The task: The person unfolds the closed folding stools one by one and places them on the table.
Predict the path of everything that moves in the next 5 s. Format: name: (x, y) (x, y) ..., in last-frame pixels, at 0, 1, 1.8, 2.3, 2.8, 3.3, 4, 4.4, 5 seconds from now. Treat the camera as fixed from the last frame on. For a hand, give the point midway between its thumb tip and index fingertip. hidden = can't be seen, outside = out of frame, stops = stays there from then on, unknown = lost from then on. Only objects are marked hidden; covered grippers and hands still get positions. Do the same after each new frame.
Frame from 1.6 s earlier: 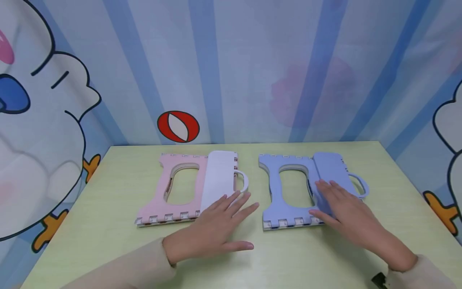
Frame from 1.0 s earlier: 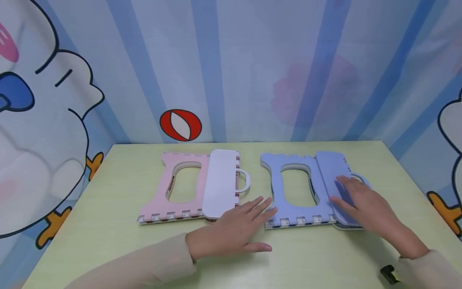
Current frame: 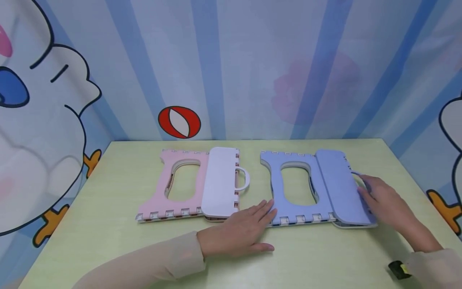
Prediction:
blue and white folding stool: (318, 188) (319, 187) (318, 188) (319, 188) (319, 187) (320, 185) (321, 180) (321, 177) (323, 172)
left hand: (271, 221) (276, 227) (278, 228) unknown
right hand: (348, 179) (355, 180) (354, 180) (355, 181) (356, 180) (359, 175) (362, 167) (362, 160) (365, 152)

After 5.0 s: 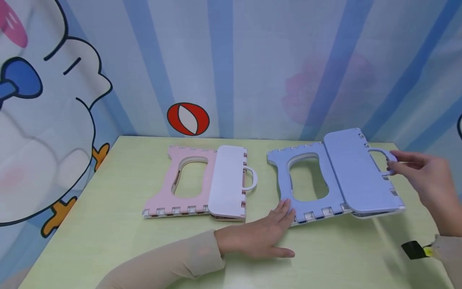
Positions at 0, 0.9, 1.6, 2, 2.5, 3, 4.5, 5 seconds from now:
blue and white folding stool: (334, 175) (334, 169) (335, 164) (334, 161) (330, 158) (327, 158) (311, 155) (306, 156)
left hand: (290, 223) (291, 217) (293, 217) (293, 215) (292, 214) (291, 214) (284, 210) (284, 210)
right hand: (377, 156) (377, 143) (375, 134) (371, 128) (359, 125) (355, 123) (323, 116) (312, 115)

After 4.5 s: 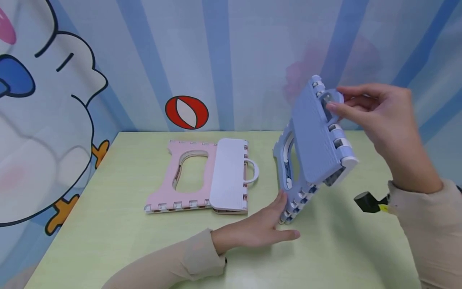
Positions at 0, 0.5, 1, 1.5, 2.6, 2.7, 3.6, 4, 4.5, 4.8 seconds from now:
blue and white folding stool: (313, 146) (309, 147) (310, 148) (309, 148) (303, 149) stops
left hand: (286, 203) (287, 203) (290, 204) (290, 199) (294, 190) stops
right hand: (325, 105) (314, 104) (314, 105) (312, 106) (301, 105) (301, 105) (325, 107) (332, 128) (324, 153) (321, 165)

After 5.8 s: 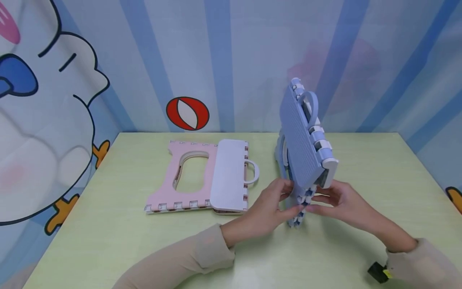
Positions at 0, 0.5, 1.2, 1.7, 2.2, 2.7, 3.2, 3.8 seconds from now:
right hand: (301, 187) (299, 186) (301, 187) (306, 187) (309, 188) (312, 188) (315, 188) (320, 188)

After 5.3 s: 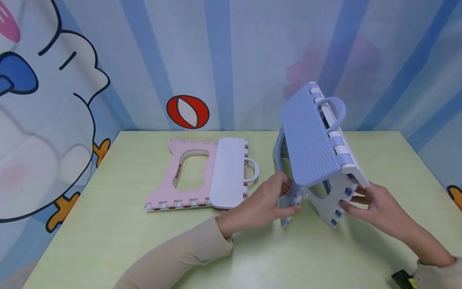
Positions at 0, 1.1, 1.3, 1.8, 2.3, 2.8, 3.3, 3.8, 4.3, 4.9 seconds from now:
right hand: (331, 187) (335, 188) (337, 188) (339, 185) (341, 186) (343, 186) (344, 185) (345, 187) stops

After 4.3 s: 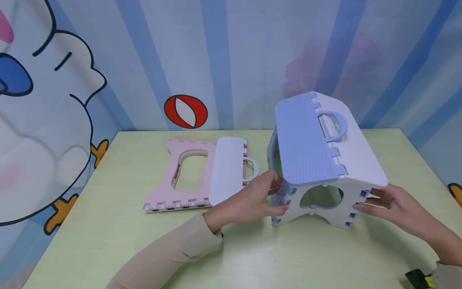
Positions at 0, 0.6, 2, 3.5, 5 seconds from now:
left hand: (281, 194) (281, 192) (266, 140) (315, 134) (315, 137)
right hand: (343, 186) (344, 189) (381, 149) (330, 128) unknown

